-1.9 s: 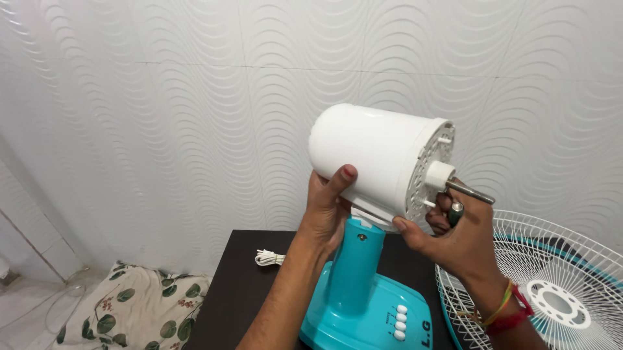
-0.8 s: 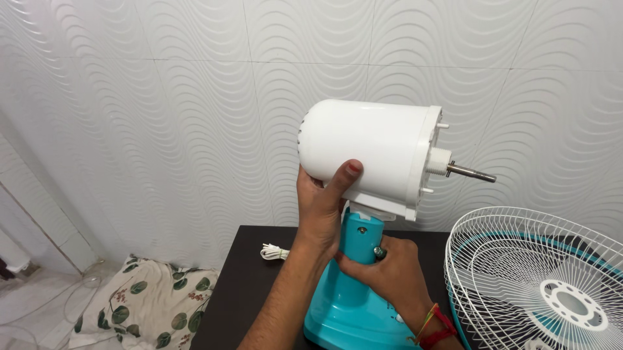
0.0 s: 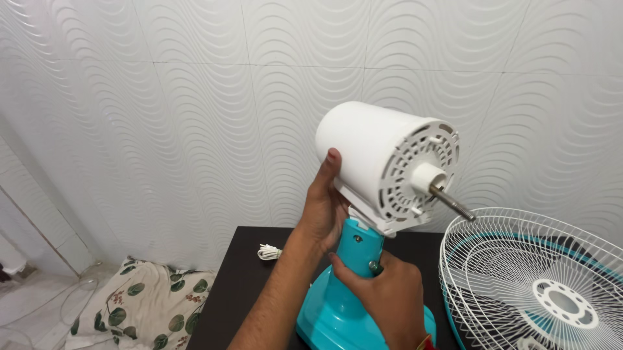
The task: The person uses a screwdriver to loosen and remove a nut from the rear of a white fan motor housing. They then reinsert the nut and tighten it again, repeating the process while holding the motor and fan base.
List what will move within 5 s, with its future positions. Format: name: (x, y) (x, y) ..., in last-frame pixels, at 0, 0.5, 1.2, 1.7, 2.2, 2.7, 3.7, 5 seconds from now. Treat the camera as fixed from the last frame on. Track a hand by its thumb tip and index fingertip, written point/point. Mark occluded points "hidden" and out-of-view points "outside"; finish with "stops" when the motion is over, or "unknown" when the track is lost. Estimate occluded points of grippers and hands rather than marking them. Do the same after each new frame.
teal table fan with white motor housing: (375, 187) (391, 204) (389, 197) (385, 197) (386, 201) (386, 193) (380, 206) (379, 205)
green-handled screwdriver: (375, 267) (396, 295) (493, 255) (480, 260) (477, 269) (397, 292) (377, 316) outside
left hand: (331, 152)/(360, 156) (331, 153)/(371, 149) (351, 215)/(326, 133) (343, 188)/(333, 126) (329, 215)/(328, 155) (395, 282)/(362, 247) (375, 307)/(369, 266) (373, 327)/(372, 286)
right hand: (332, 259)/(357, 267) (347, 298)/(382, 275) (448, 217)/(423, 214) (432, 218)/(422, 195) (436, 230)/(426, 207) (383, 279)/(382, 269) (372, 320)/(379, 310) (376, 342)/(385, 347)

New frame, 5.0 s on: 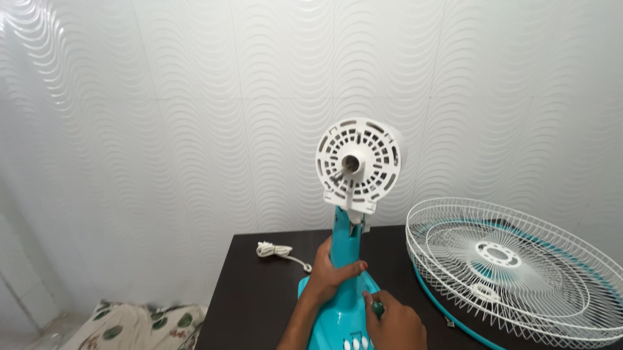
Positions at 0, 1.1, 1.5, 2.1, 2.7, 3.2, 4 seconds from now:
green-handled screwdriver: (377, 307) (403, 201) (411, 199) (380, 223) (371, 220) stops
left hand: (364, 265)/(359, 242) (366, 256)/(356, 227) (298, 159)/(336, 162) (327, 120)/(365, 137) (323, 128)/(350, 136) (322, 128)/(342, 140) (344, 169)/(331, 125)
right hand: (367, 294)/(374, 301) (373, 177)/(371, 178) (377, 179)/(374, 163) (335, 220)/(375, 195) (334, 218)/(353, 208) (334, 219)/(351, 204) (334, 223)/(349, 204)

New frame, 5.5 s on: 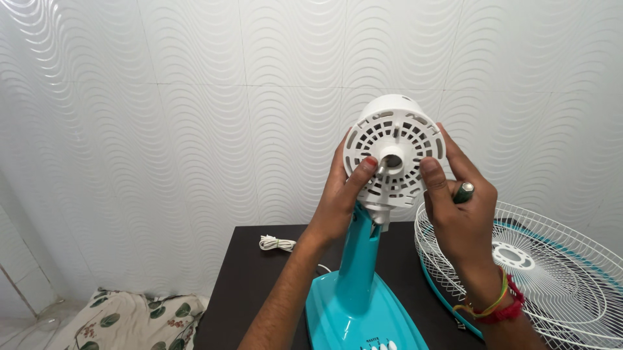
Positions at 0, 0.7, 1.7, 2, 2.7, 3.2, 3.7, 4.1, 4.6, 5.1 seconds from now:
teal table fan with white motor housing: (387, 175) (388, 176) (392, 176) (391, 172) (395, 174) (397, 169) (397, 174) stops
green-handled screwdriver: (461, 194) (452, 201) (456, 202) (457, 200) (464, 198) (469, 189) (471, 190) (473, 193) (481, 196) (420, 273)
left hand: (367, 161)/(361, 128) (364, 156)/(384, 174) (367, 178)/(388, 176) (370, 173)/(390, 179) (376, 173)/(391, 178) (384, 172)/(386, 186) (385, 179)/(392, 184) (391, 183)/(394, 185) (387, 181)/(392, 189) (390, 184)/(391, 197)
right hand: (425, 161)/(435, 130) (420, 166)/(439, 133) (431, 171)/(437, 215) (429, 166)/(435, 218) (431, 164)/(436, 216) (436, 161)/(452, 210) (439, 162)/(448, 208) (438, 161)/(437, 209) (441, 169)/(456, 215) (410, 265)/(405, 266)

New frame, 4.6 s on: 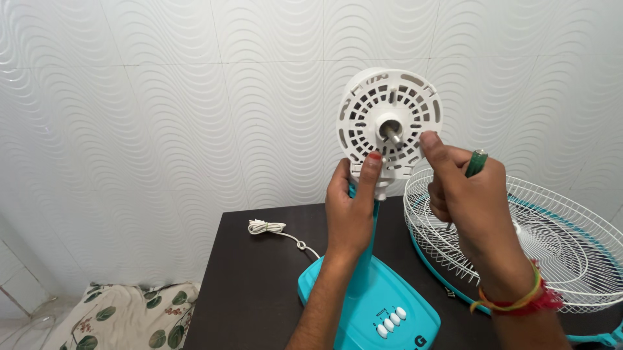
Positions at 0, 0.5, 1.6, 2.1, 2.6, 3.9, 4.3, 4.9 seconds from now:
teal table fan with white motor housing: (386, 148) (388, 149) (389, 149) (388, 147) (386, 144) (391, 136) stops
green-handled screwdriver: (474, 166) (414, 249) (420, 250) (445, 227) (465, 159) (467, 180) (468, 174) (461, 177)
left hand: (373, 157)/(380, 166) (376, 160)/(379, 174) (375, 161)/(378, 172) (375, 154)/(379, 165) (378, 155)/(380, 162) (387, 152)/(387, 174) (389, 155)/(389, 166) (392, 156)/(390, 164)
right hand: (430, 140)/(448, 188) (404, 243)/(399, 244) (401, 254)/(395, 252) (417, 235)/(412, 230) (425, 146)/(427, 134) (412, 159)/(413, 140) (420, 162)/(411, 141) (415, 155)/(417, 141)

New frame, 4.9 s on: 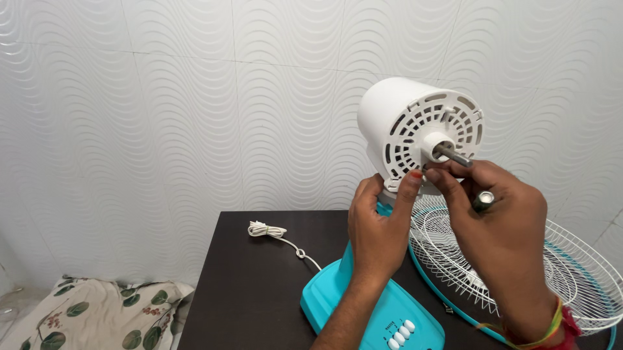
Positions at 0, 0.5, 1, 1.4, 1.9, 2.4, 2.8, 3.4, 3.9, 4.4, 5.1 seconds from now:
green-handled screwdriver: (482, 202) (476, 202) (471, 204) (475, 203) (468, 205) (466, 205) (472, 208) (466, 217) (470, 216) (474, 221) (499, 193)
left hand: (417, 175)/(408, 182) (397, 180)/(390, 175) (354, 111)/(372, 128) (353, 112)/(387, 129) (342, 121)/(380, 130) (377, 142)/(344, 127) (373, 146)/(342, 124) (373, 148)/(345, 125) stops
right hand: (438, 176)/(440, 163) (437, 172)/(438, 160) (426, 178)/(433, 163) (431, 173)/(434, 163) (426, 173)/(429, 165) (422, 173)/(431, 167) (419, 180)/(427, 178) (416, 185)/(428, 173) (418, 181)/(433, 165) (426, 179)/(435, 170) (428, 179)/(432, 166)

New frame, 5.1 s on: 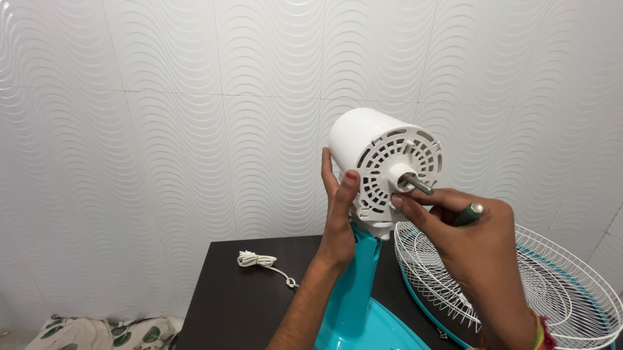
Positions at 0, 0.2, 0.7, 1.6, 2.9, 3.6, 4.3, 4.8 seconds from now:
green-handled screwdriver: (467, 215) (465, 209) (450, 221) (454, 217) (447, 211) (472, 201) stops
small metal screw: (394, 195) (393, 196) (388, 192) (392, 193) hidden (417, 169) stops
left hand: (346, 177)/(326, 153) (345, 182)/(326, 154) (315, 148)/(357, 153) (372, 189)/(322, 124) (372, 175)/(328, 135) (367, 177)/(328, 143) (403, 188)/(328, 139) (403, 189)/(325, 147)
right hand: (402, 203)/(405, 190) (401, 209)/(402, 197) (395, 203)/(402, 184) (399, 202)/(406, 184) (395, 199)/(401, 191) (423, 174)/(424, 164) (425, 176)/(428, 168) (427, 177)/(429, 170)

